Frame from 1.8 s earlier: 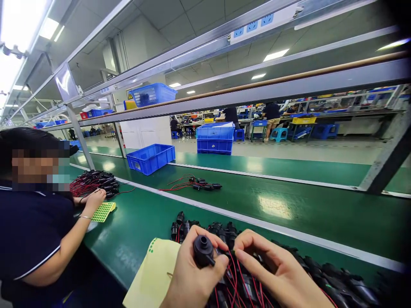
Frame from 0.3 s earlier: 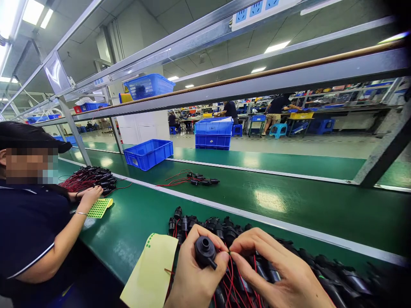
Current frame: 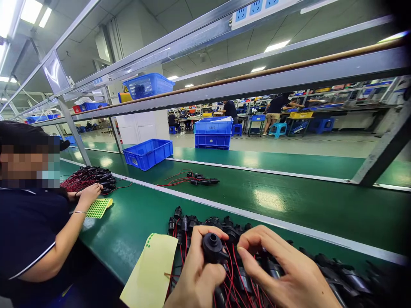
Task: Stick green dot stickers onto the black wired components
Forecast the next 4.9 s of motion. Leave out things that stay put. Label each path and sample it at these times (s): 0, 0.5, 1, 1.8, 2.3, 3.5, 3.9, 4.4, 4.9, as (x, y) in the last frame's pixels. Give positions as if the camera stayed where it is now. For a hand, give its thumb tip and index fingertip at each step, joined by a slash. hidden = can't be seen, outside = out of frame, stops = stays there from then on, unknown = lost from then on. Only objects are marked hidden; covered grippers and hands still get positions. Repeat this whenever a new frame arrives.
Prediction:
black wired pump component: (213, 248) (219, 255) (222, 257) (223, 261) (216, 246) (220, 262) (220, 261) (221, 262) (221, 259)
green dot sticker: (232, 257) (237, 268) hidden hidden (218, 249) hidden hidden hidden (221, 264)
left hand: (226, 265)/(223, 241) (228, 260)/(216, 241) (230, 261)/(217, 243) (229, 271)/(220, 250) (225, 261)/(221, 237) (215, 266)/(217, 241) (217, 268)/(219, 245) (218, 270)/(217, 244) (217, 266)/(215, 246)
right hand: (239, 246)/(241, 257) (240, 256)/(244, 273) (237, 258)/(238, 273) (234, 257)/(235, 255) (223, 257)/(210, 232) (218, 263)/(209, 241) (218, 265)/(212, 246) (217, 268)/(208, 246) (223, 262)/(208, 240)

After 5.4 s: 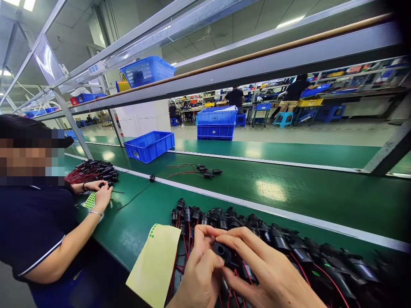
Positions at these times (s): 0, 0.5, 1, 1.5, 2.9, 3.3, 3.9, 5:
black wired pump component: (223, 254) (233, 255) (228, 258) (225, 251) hidden hidden hidden hidden
yellow sticker sheet: (155, 265) (155, 265) (155, 265) (155, 265) (156, 263) (154, 255) (210, 257) (210, 261)
green dot sticker: hidden hidden hidden hidden hidden hidden (197, 240) (219, 225)
left hand: (222, 264)/(218, 239) (231, 268)/(233, 243) (226, 265)/(225, 246) (225, 261)/(222, 242) (157, 241)/(160, 224) (157, 232)/(159, 216) (198, 234)/(190, 237) (193, 239)/(188, 243)
right hand: (229, 259)/(210, 241) (240, 263)/(216, 242) (235, 257)/(229, 250) (234, 255)/(223, 232) unknown

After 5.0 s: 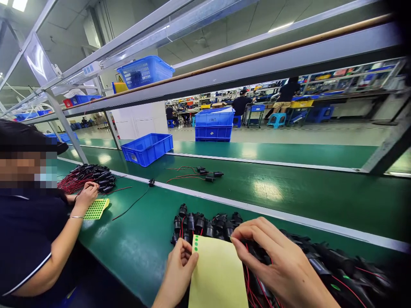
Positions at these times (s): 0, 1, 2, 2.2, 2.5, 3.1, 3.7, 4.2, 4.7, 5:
yellow sticker sheet: (217, 274) outside stops
black wired pump component: hidden (208, 173) (208, 263) (207, 262) (208, 266) (212, 269) (226, 271) stops
green dot sticker: (231, 239) hidden (236, 260) (232, 259) (235, 265) (238, 268) hidden hidden hidden hidden
left hand: (199, 250)/(194, 255) (211, 175)/(209, 171) (239, 264)/(223, 258) (230, 259)/(218, 257) (228, 261)/(217, 259) (234, 266)/(223, 265) (251, 284)/(235, 264) (251, 281)/(235, 264) (248, 278)/(236, 264) (246, 279)/(235, 265)

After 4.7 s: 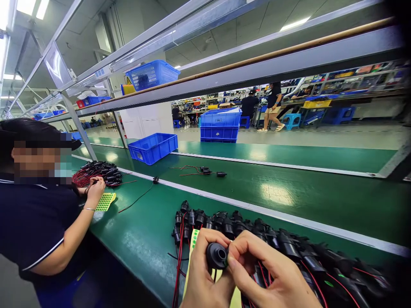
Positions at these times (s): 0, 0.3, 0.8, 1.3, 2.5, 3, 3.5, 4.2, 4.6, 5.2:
black wired pump component: (217, 256) (216, 255) (213, 252) (215, 253) (215, 259) (214, 260) (216, 261) (217, 261) (216, 262) (229, 267)
green dot sticker: hidden hidden (218, 258) (215, 258) hidden hidden hidden (218, 267) (223, 268) (232, 271)
left hand: (236, 260)/(228, 250) (234, 261)/(227, 251) (234, 263)/(221, 249) (215, 265)/(225, 242) (214, 271)/(222, 249) (211, 273)/(219, 249) (216, 274)/(226, 252) (216, 276)/(228, 250) (216, 276)/(226, 259) (232, 286)/(238, 260)
right hand: (228, 252)/(234, 269) (228, 253)/(232, 268) (221, 255)/(209, 241) (219, 258)/(212, 240) (220, 263)/(210, 241) (220, 263)/(207, 240) (224, 262)/(208, 240) (227, 262)/(210, 243) (225, 261)/(205, 241) (242, 268)/(220, 257)

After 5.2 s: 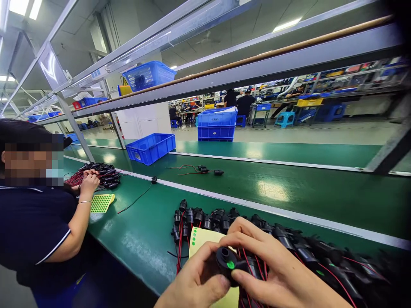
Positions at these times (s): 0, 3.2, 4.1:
yellow sticker sheet: (209, 248) (212, 258) (210, 256)
green dot sticker: (193, 243) (194, 242) (201, 239)
left hand: (230, 279)/(236, 254) (168, 231)/(167, 217) (202, 243)/(205, 243)
right hand: (240, 262)/(218, 252) (221, 233)/(221, 237) (207, 235)/(207, 241)

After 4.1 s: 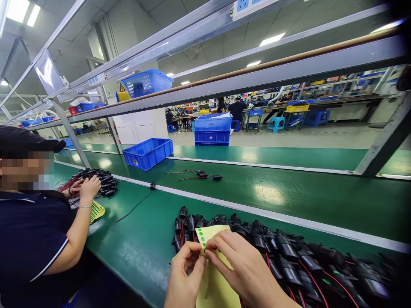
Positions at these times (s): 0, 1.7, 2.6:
yellow sticker sheet: (215, 269) (245, 299) (245, 299)
black wired pump component: (202, 174) (188, 166) (219, 277)
green dot sticker: (205, 250) (257, 219) hidden
left hand: (206, 254)/(209, 254) (194, 169)/(187, 163) (236, 300)/(224, 282)
right hand: (211, 246)/(210, 252) (259, 215)/(260, 227) unknown

